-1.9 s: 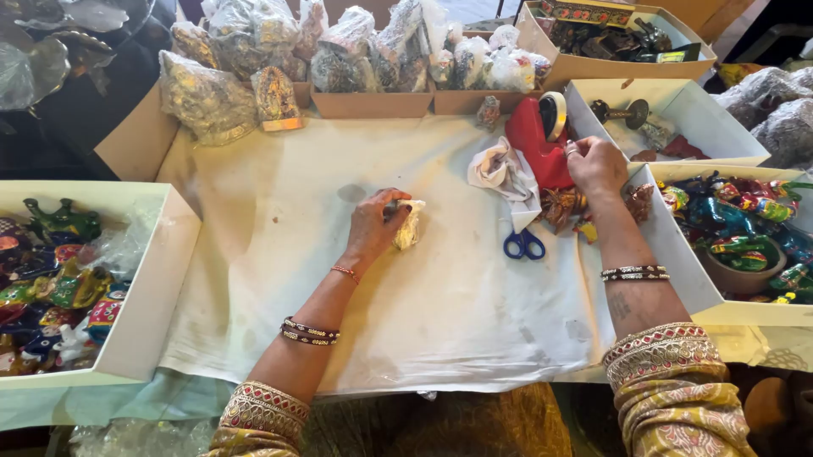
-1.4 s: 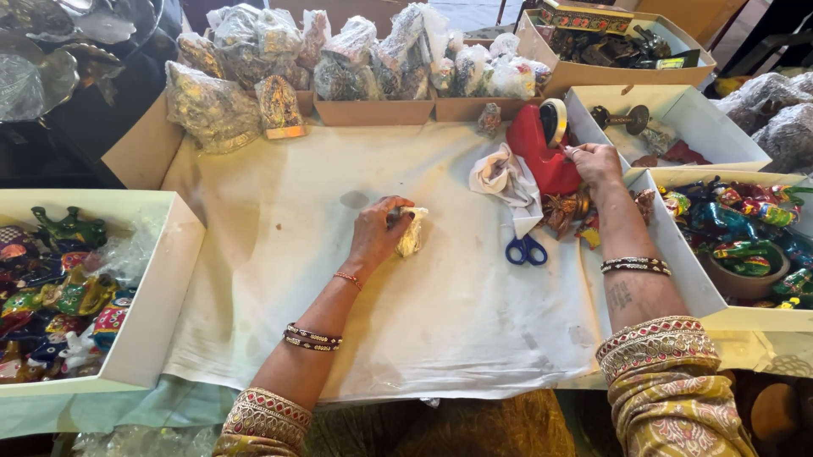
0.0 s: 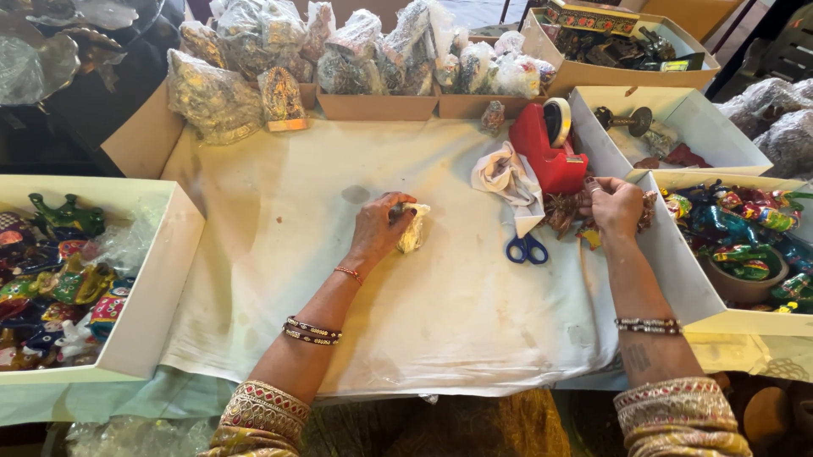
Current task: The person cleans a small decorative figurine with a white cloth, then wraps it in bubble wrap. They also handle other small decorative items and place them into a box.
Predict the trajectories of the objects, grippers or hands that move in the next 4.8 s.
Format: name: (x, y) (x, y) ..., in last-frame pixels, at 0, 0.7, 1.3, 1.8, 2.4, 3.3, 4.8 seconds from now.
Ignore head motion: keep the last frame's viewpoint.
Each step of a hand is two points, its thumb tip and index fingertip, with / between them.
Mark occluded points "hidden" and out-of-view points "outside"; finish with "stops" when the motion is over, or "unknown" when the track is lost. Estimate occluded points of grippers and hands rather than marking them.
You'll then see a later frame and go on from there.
small gold figurine in plastic wrap: (412, 228) (407, 230) (407, 230) (407, 228) (405, 227) (400, 216) (394, 175)
left hand: (413, 212)/(412, 202) (411, 213)/(411, 200) (409, 213)/(415, 197) (404, 213)/(409, 201) (399, 213)/(405, 201) (395, 206)/(397, 193) (392, 193)/(386, 182)
right hand: (589, 181)/(586, 183) (419, 202)/(419, 209) (416, 205)/(418, 212) (410, 208)/(421, 226) (419, 221)/(424, 221) (425, 209)/(433, 204) (427, 195)/(425, 184)

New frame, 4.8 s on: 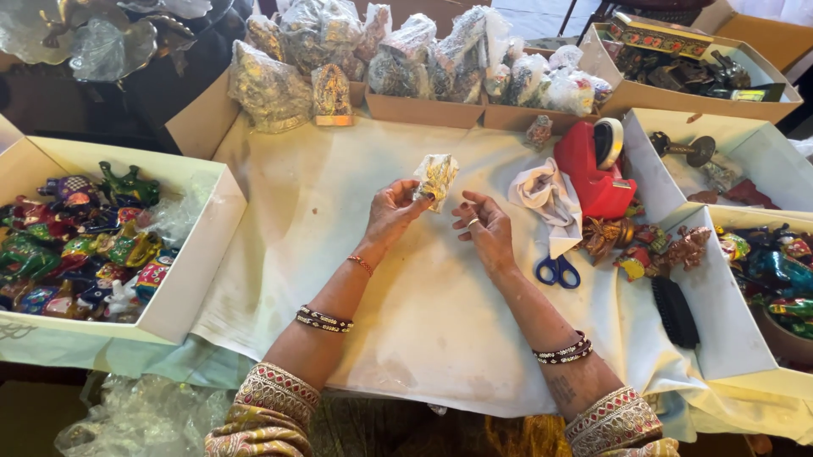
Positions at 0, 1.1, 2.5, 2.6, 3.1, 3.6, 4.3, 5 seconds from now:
small gold figurine in plastic wrap: (434, 180) (445, 201) (366, 126) (344, 99) (308, 58) (297, 61) stops
left hand: (430, 199)/(426, 187) (441, 227)/(430, 205) (382, 146)/(364, 136) (363, 115)/(348, 110) (316, 70)/(288, 60) (333, 94)/(307, 67) (393, 156)/(371, 120) (453, 310)/(454, 267)
right hand: (466, 205)/(465, 193) (455, 214)/(451, 216) (422, 221)/(439, 227) (423, 221)/(439, 227) (424, 221)/(441, 229) (421, 220)/(439, 229) (427, 219)/(440, 225) (473, 186)/(483, 172)

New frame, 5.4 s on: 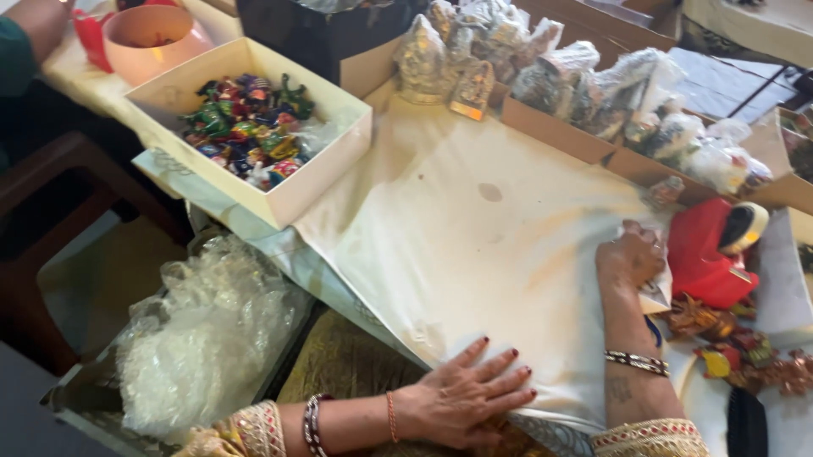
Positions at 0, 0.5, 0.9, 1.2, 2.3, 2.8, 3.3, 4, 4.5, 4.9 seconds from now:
white cleaning cloth: (650, 264) (527, 237) (531, 243) (538, 244) (554, 273) stops
copper-brown deity figurine: (788, 373) (788, 373) (788, 373) (788, 373) (788, 373) (788, 373) (788, 373) outside outside (636, 229)
left hand: (501, 444)/(535, 390) (513, 412)/(542, 394) (502, 403)/(532, 394) (474, 407)/(489, 382) (527, 230)/(536, 226) (529, 231)/(536, 227) stops
right hand: (615, 239)/(628, 223) (515, 225)/(509, 210) (517, 230)/(520, 214) (526, 233)/(531, 222) (521, 248)/(535, 232) (523, 252)/(538, 239) (576, 345)/(590, 322) outside outside (667, 226)/(670, 204)

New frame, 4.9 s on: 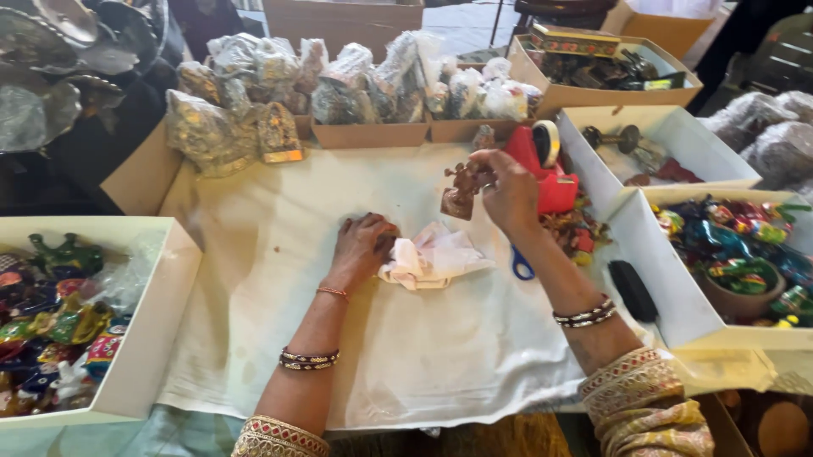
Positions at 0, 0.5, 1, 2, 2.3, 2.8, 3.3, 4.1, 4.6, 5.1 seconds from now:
white cleaning cloth: (432, 256) (432, 256) (433, 255) (419, 245) (419, 256) (441, 189) (428, 193) (455, 224) (417, 226) (443, 219)
copper-brown deity figurine: (464, 189) (446, 193) (449, 192) (449, 192) (449, 192) (459, 197) (432, 207) (407, 219) (408, 232) (415, 231)
left hand: (388, 241)/(392, 232) (394, 226)/(394, 224) (416, 251)/(415, 245) (399, 228)/(397, 212) (398, 228)/(396, 213) (403, 229)/(400, 214) (418, 239)/(390, 188) (404, 232)/(378, 192) (419, 249)/(397, 198) (417, 248)/(395, 196)
right hand: (482, 175)/(474, 157) (463, 195)/(470, 159) (465, 184)/(472, 171) (421, 268)/(407, 225) (428, 258)/(411, 237) (457, 192)/(466, 170) (438, 197)/(435, 180) (450, 252)/(435, 205) (436, 231)/(417, 209) (444, 216)/(433, 197)

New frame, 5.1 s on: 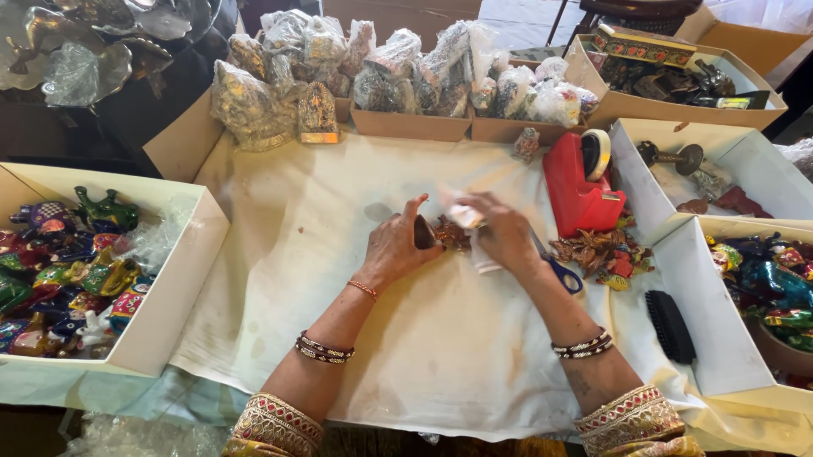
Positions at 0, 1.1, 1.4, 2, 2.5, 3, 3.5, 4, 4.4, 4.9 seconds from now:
white cleaning cloth: (471, 223) (476, 227) (478, 224) (470, 227) (460, 233) (446, 238) (459, 224) (478, 217) (483, 225) (472, 227)
copper-brown deity figurine: (441, 234) (434, 223) (432, 220) (450, 242) (440, 237) (429, 232) (433, 233) (445, 231) stops
left hand: (440, 251)/(424, 195) (430, 240)/(415, 197) (425, 230)/(405, 195) (441, 255)/(430, 209) (437, 260)/(435, 209) (437, 255)/(429, 208) (439, 254)/(428, 211) (439, 254)/(430, 211) stops
right hand: (472, 222)/(463, 200) (485, 254)/(472, 216) (498, 242)/(477, 226) (488, 240)/(468, 220) (472, 242)/(458, 222) (461, 251)/(447, 231) (473, 234)/(469, 209) (480, 233)/(480, 208) (489, 240)/(484, 216) (484, 239)/(472, 218)

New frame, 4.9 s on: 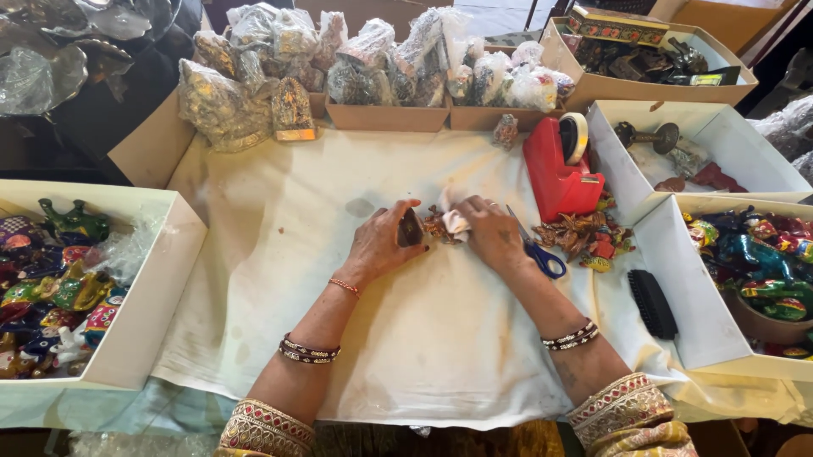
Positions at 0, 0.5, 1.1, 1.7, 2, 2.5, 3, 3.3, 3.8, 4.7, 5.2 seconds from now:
white cleaning cloth: (455, 220) (444, 229) (447, 223) (450, 215) (467, 210) (438, 229) (429, 233) (460, 219) (434, 229) (453, 217) (446, 222)
copper-brown deity figurine: (426, 227) (419, 229) (420, 229) (415, 217) (416, 210) (412, 229) (410, 234) (428, 230) (414, 234) (427, 230) (422, 232)
left hand: (424, 251)/(415, 202) (423, 252)/(415, 205) (423, 252)/(415, 206) (416, 219)/(406, 206) (398, 207)/(399, 207) (400, 206)/(404, 223) (429, 249)/(414, 221) (426, 246)/(413, 213) (425, 251)/(411, 213) (422, 255)/(411, 201) (421, 254)/(410, 199)
right hand: (467, 231)/(454, 211) (460, 241)/(442, 218) (463, 235)/(444, 213) (465, 224)/(444, 201) (480, 225)/(465, 198) (447, 237)/(435, 219) (444, 236)/(436, 212) (470, 228)/(459, 210) (456, 242)/(433, 219) (466, 235)/(453, 213) (457, 239)/(443, 216)

